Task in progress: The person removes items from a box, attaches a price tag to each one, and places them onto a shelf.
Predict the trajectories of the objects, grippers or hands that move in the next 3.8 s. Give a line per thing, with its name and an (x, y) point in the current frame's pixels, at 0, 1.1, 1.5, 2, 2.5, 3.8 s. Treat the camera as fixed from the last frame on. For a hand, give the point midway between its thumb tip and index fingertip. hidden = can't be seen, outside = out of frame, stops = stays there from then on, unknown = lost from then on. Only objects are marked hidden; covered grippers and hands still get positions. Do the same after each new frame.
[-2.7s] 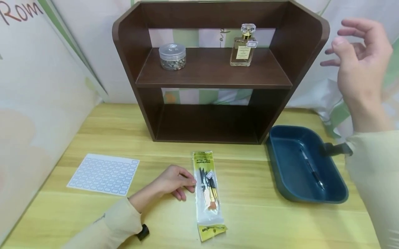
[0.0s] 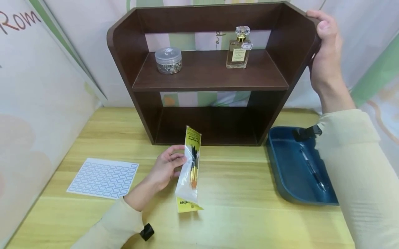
yellow and clear packet of paintbrushes: (190, 169) (186, 134) (185, 130) stops
left hand: (194, 153) (191, 122) (190, 119) (187, 117) (184, 120) (208, 139)
right hand: (321, 18) (323, 18) (323, 18) (323, 18) (323, 17) (327, 77)

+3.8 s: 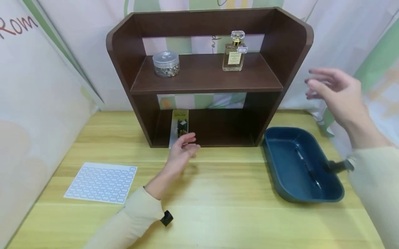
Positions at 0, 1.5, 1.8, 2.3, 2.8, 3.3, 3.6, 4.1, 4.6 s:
clear pen with black grip: (308, 168) (308, 168) (308, 168) (308, 168) (316, 165) (319, 171) (320, 171) (320, 169) (316, 164)
left hand: (206, 140) (312, 156) (312, 152) (311, 153) (319, 156) (324, 166) (324, 165) (323, 162) (319, 153)
right hand: (318, 78) (326, 149) stops

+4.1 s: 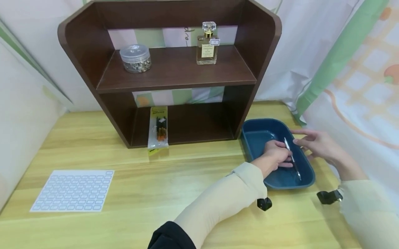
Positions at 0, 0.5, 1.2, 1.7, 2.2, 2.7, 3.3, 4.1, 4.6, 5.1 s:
clear pen with black grip: (292, 158) (289, 154) (277, 153) (252, 165) (216, 175) (188, 180) (184, 182) stops
left hand: (297, 151) (294, 143) (283, 142) (258, 154) (224, 165) (198, 170) (192, 173) (191, 173) (188, 170) (128, 169)
right hand: (298, 137) (298, 137) (299, 137) (298, 137) (299, 137) (296, 136) (297, 136) (290, 123) (228, 134) (174, 156)

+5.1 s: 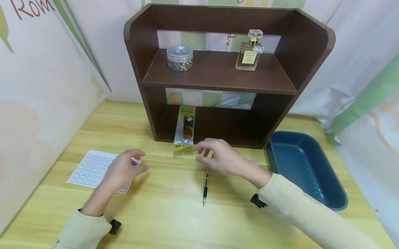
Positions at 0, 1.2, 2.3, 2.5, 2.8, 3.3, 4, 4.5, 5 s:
sheet of blue-bordered labels: (104, 170) (106, 165) (115, 160) (116, 160) (117, 160) (115, 162) (114, 164) (106, 161) (98, 164)
small white price tag: hidden hidden hidden hidden hidden (134, 154) (137, 156) (164, 163) (194, 168)
left hand: (156, 161) (136, 159) (138, 156) (138, 157) (140, 158) (141, 158) (141, 158) (138, 157) (133, 159)
right hand: (202, 155) (146, 153) (140, 154) (140, 154) (140, 154) (142, 155) (148, 158) (173, 162) (202, 166)

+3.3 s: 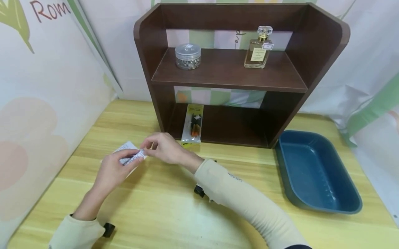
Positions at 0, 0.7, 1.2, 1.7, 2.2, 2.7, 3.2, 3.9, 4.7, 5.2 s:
sheet of blue-bordered labels: (124, 158) (123, 160) (116, 157) (109, 159) stops
small white price tag: (143, 151) (146, 153) (172, 160) (201, 166) (215, 171) (215, 171) (215, 171) (214, 170) (216, 170) (220, 171)
left hand: (149, 155) (149, 155) (147, 153) (142, 155) (157, 155) (193, 171) (213, 184) (217, 184) stops
right hand: (151, 151) (156, 155) (180, 159) (209, 165) (222, 169) (223, 168) (222, 164) (266, 130) (364, 48) (351, 21)

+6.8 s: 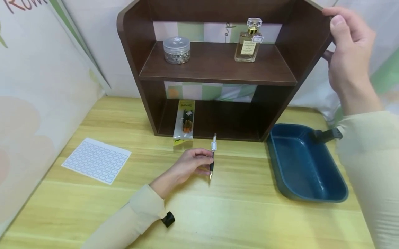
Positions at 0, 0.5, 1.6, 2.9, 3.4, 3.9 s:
clear pen with black grip: (213, 156) (227, 146) (235, 124) (233, 122) stops
small white price tag: (214, 146) (228, 136) (236, 116) (233, 116) stops
left hand: (222, 159) (236, 148) (244, 126) (242, 123) (240, 123) (238, 123)

